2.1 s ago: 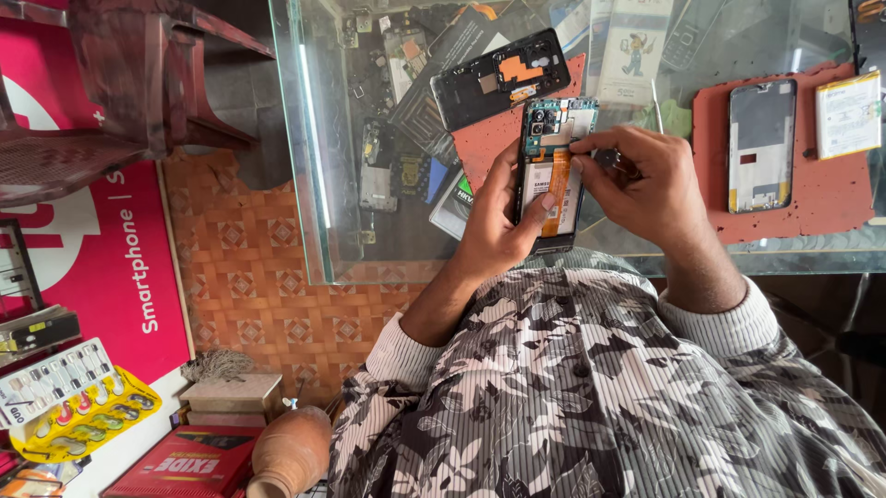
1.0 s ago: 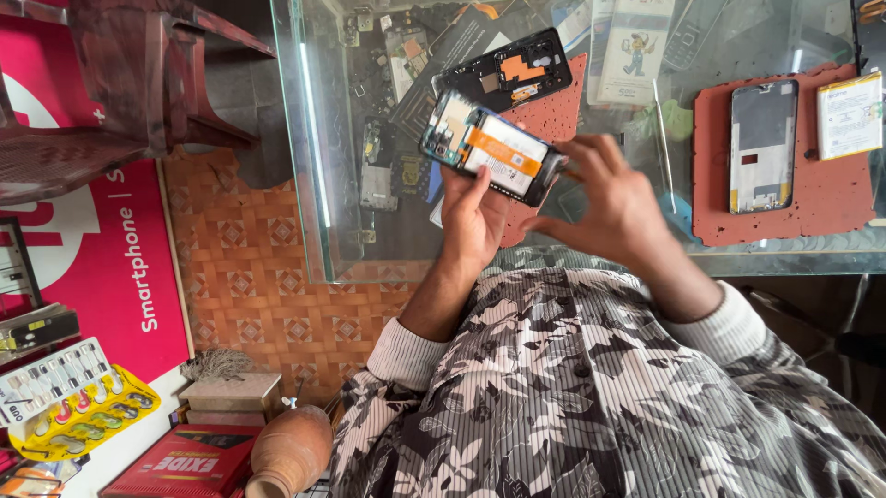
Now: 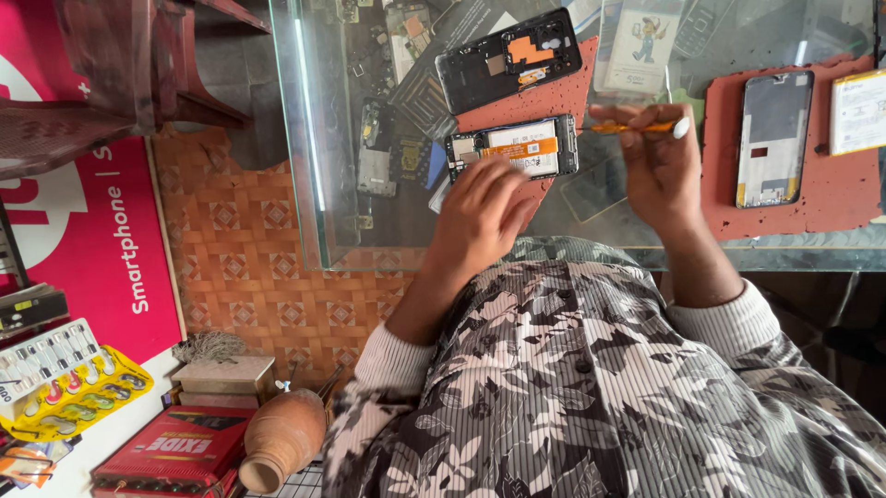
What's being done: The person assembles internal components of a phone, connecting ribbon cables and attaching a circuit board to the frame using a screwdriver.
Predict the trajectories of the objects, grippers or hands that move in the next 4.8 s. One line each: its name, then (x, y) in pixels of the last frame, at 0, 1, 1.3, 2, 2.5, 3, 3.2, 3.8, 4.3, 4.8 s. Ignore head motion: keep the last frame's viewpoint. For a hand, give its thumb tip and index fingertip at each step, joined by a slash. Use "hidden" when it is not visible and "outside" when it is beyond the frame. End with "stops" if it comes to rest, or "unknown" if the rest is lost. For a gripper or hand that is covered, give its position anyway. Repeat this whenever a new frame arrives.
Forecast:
orange precision screwdriver: (634, 127) (583, 156) (566, 158) (577, 154) (589, 141) (598, 137) (616, 132) (603, 154) (599, 152) (594, 151)
left hand: (536, 200)/(524, 173) (555, 173)/(542, 145) (552, 171)/(542, 144) (555, 170)/(538, 147) (557, 170)/(540, 143) (556, 170)/(545, 150) (564, 172)/(557, 163) (527, 81)/(520, 81) (558, 171)/(540, 136) (558, 171)/(545, 141)
right hand: (626, 134)/(641, 123) (556, 171)/(587, 154) (567, 178)/(571, 172) (581, 162)/(582, 159) (567, 151)/(584, 124) (593, 148)/(626, 115) (603, 147)/(650, 107) (595, 156)/(625, 133) (584, 171)/(607, 154) (585, 157)/(611, 133)

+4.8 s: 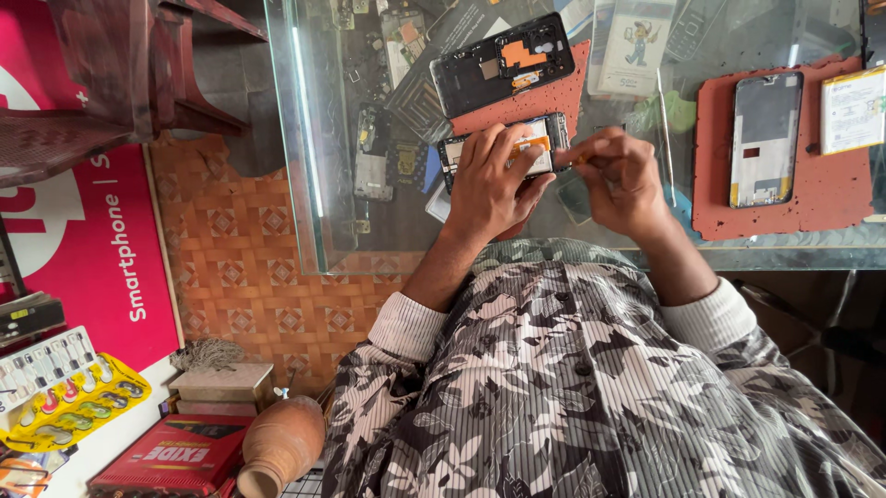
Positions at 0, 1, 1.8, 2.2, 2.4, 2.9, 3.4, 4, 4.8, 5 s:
orange precision screwdriver: (586, 156) (592, 148) (604, 129) (590, 142) (587, 144) (581, 138) (588, 129) (597, 127) (627, 117) (624, 119)
left hand: (551, 176)/(538, 147) (563, 178)/(554, 161) (547, 161)/(549, 152) (491, 84)/(489, 75) (479, 106)/(482, 80) (559, 180)/(541, 144) (558, 178)/(539, 147) (559, 178)/(540, 145) (561, 161)/(558, 155) (538, 134)/(546, 131)
right hand: (578, 163)/(601, 139) (589, 157)/(613, 129) (591, 144)/(636, 105) (580, 153)/(593, 144) (573, 145)/(594, 136) (584, 154)/(597, 137) (576, 131)/(602, 106) (582, 139)/(618, 108) (616, 130)/(671, 95) (613, 132)/(666, 98)

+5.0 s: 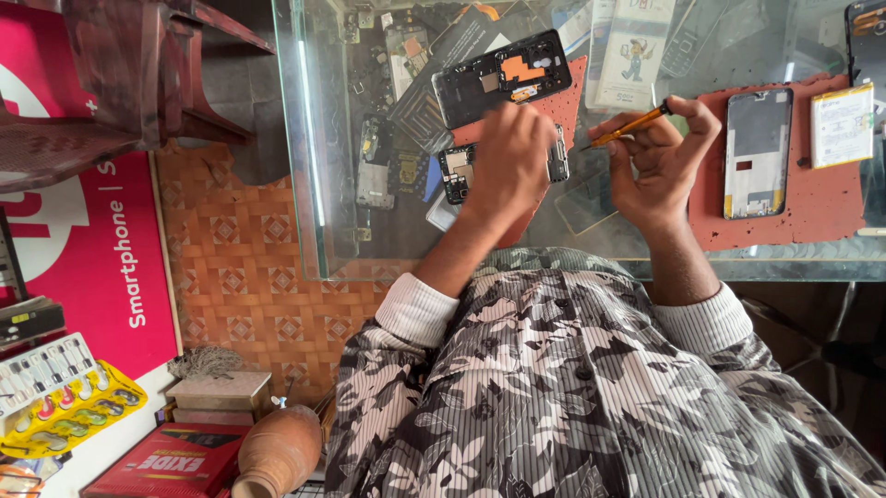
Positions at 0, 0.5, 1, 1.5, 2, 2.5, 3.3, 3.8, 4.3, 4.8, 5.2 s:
orange precision screwdriver: (626, 127) (583, 140) (577, 147) (573, 151) (572, 146) (580, 141) (602, 126) (581, 138) (578, 134) stops
left hand: (541, 141)/(549, 137) (486, 137)/(496, 99) (478, 114)/(480, 95) (475, 95)/(475, 88) (520, 164)/(524, 144) (542, 165)/(539, 153) (546, 148)/(537, 152) (489, 108)/(487, 102) (502, 158)/(508, 129) (558, 193)/(549, 142) (556, 190)/(542, 146)
right hand: (615, 140)/(667, 107) (573, 155)/(603, 128) (557, 155)/(577, 142) (558, 159)/(574, 147) (566, 164)/(578, 151) (569, 152)/(595, 126) (592, 139)/(629, 109) (577, 149)/(577, 143) (564, 146)/(583, 127) (576, 142)/(594, 118) (576, 144)/(597, 119)

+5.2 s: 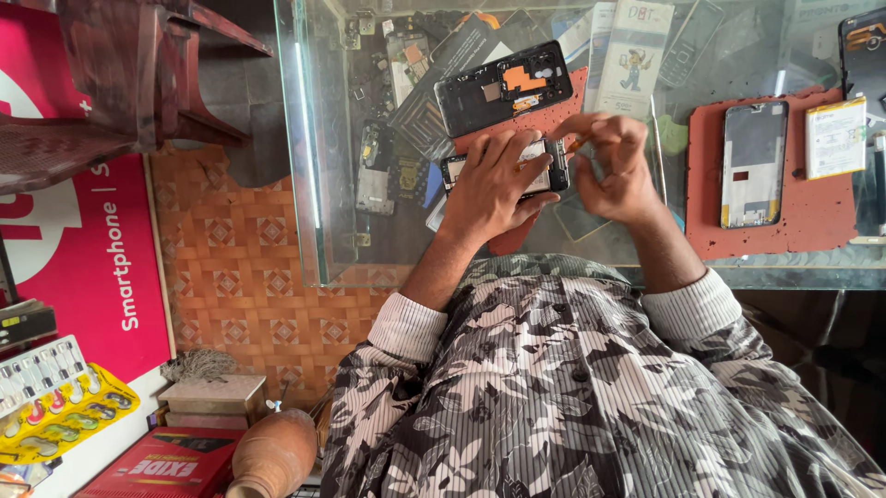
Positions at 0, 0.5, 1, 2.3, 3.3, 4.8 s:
orange precision screwdriver: (583, 138) (610, 128) (637, 121) (611, 124) (585, 128) (587, 117)
left hand: (558, 198)/(544, 155) (562, 171)/(557, 144) (575, 149)/(565, 142) (527, 129)/(529, 125) (559, 203)/(527, 147) (557, 199)/(524, 147)
right hand: (577, 153)/(599, 129) (601, 138)/(644, 110) (623, 131)/(678, 101) (596, 135)/(644, 106) (571, 135)/(604, 114) (581, 129)/(608, 99)

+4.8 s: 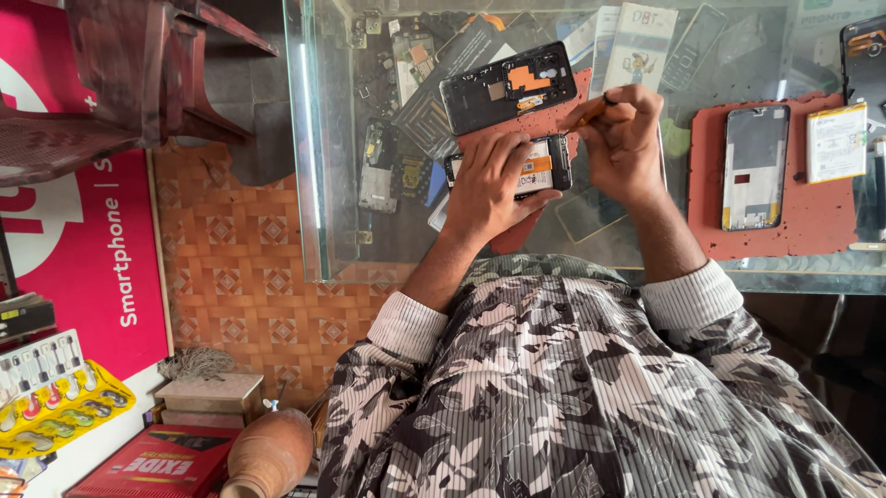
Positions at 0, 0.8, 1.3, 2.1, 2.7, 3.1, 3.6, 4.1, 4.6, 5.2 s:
orange precision screwdriver: (590, 116) (639, 110) (594, 120) (585, 123) (579, 128) (574, 126) (576, 124) (576, 134) (614, 114) (611, 131)
left hand: (559, 197)/(526, 145) (563, 132)/(561, 128) (506, 138)/(507, 116) (428, 149)/(444, 127) (432, 148)/(451, 130) (436, 148)/(456, 132) (439, 147)/(457, 132) (517, 167)/(519, 147) (551, 153)/(548, 151) (490, 115)/(487, 91)
right hand: (584, 128)/(611, 97) (620, 119)/(683, 86) (580, 133)/(620, 106) (572, 135)/(606, 112) (561, 131)/(586, 112) (562, 127)/(589, 98) (558, 132)/(600, 104) (573, 144)/(591, 115) (603, 125)/(647, 89) (594, 145)/(643, 113)

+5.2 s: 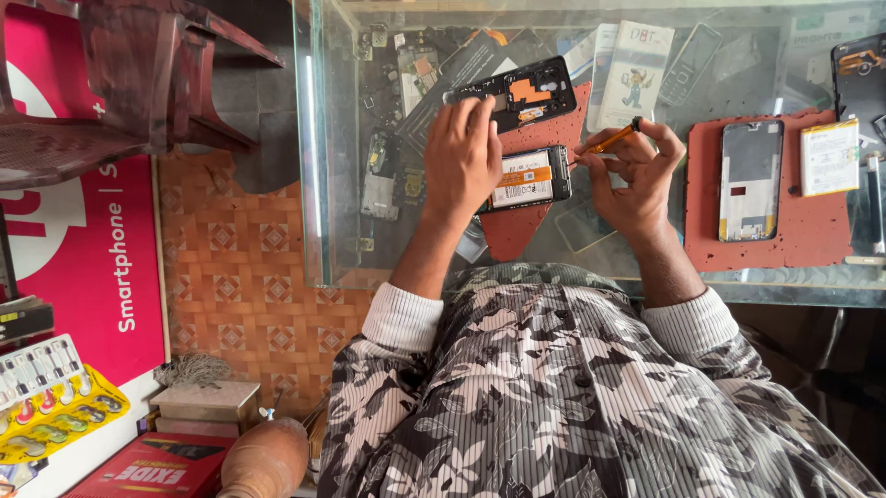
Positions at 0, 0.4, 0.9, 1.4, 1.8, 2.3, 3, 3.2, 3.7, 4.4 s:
opened phone with battery and orange ribbon cable: (511, 180) (511, 177) (509, 183) (509, 196) (512, 198) (508, 194) (512, 180) (513, 183) (512, 184) (521, 187)
orange precision screwdriver: (608, 141) (593, 157) (618, 145) (592, 167) (590, 176) (592, 166) (606, 174) (580, 180) (581, 169) (617, 173)
small black speaker cover module: (561, 172) (561, 172) (561, 173) (560, 176) (561, 178) (571, 179) (616, 132) stops
left hand: (491, 124)/(488, 101) (522, 175)/(521, 155) (565, 205)/(541, 148) (557, 198)/(539, 169) (557, 194)/(542, 179) (559, 190)/(535, 158) (526, 161)/(524, 144) (529, 164)/(528, 148) (536, 168)/(530, 151) (542, 162)/(526, 153)
right hand: (592, 155)/(638, 124) (574, 172)/(617, 145) (612, 157)/(648, 114) (566, 183)/(586, 164) (567, 184)/(585, 170) (564, 192)/(592, 172) (589, 173)/(596, 161) (565, 176)/(566, 161) (552, 170)/(557, 165) (587, 168)/(594, 159)

